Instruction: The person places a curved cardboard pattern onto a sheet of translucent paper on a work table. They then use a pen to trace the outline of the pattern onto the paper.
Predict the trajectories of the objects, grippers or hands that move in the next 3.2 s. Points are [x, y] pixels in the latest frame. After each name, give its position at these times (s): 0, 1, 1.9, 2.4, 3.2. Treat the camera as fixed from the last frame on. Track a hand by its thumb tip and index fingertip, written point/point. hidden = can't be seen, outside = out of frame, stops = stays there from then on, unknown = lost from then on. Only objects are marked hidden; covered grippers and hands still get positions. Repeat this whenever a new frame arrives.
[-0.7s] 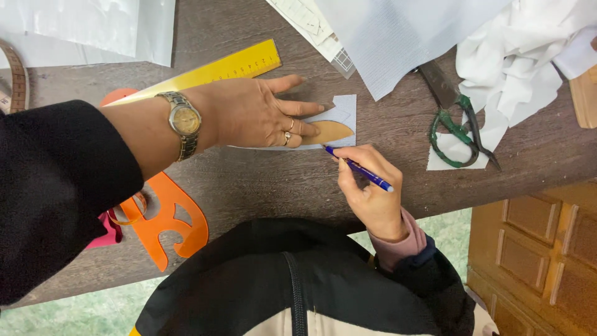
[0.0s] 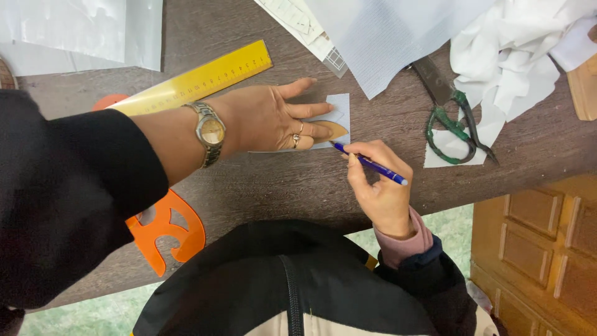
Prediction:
blue pen: [368, 162] [393, 153] [359, 165] [411, 146] [341, 64]
left hand: [273, 124]/[295, 138] [276, 123]/[305, 135] [271, 120]/[314, 137] [272, 121]/[315, 136] [237, 160]/[233, 128]
right hand: [353, 153]/[345, 149] [376, 144]/[371, 141] [345, 155]/[338, 151] [395, 134]/[388, 132] [344, 74]/[339, 44]

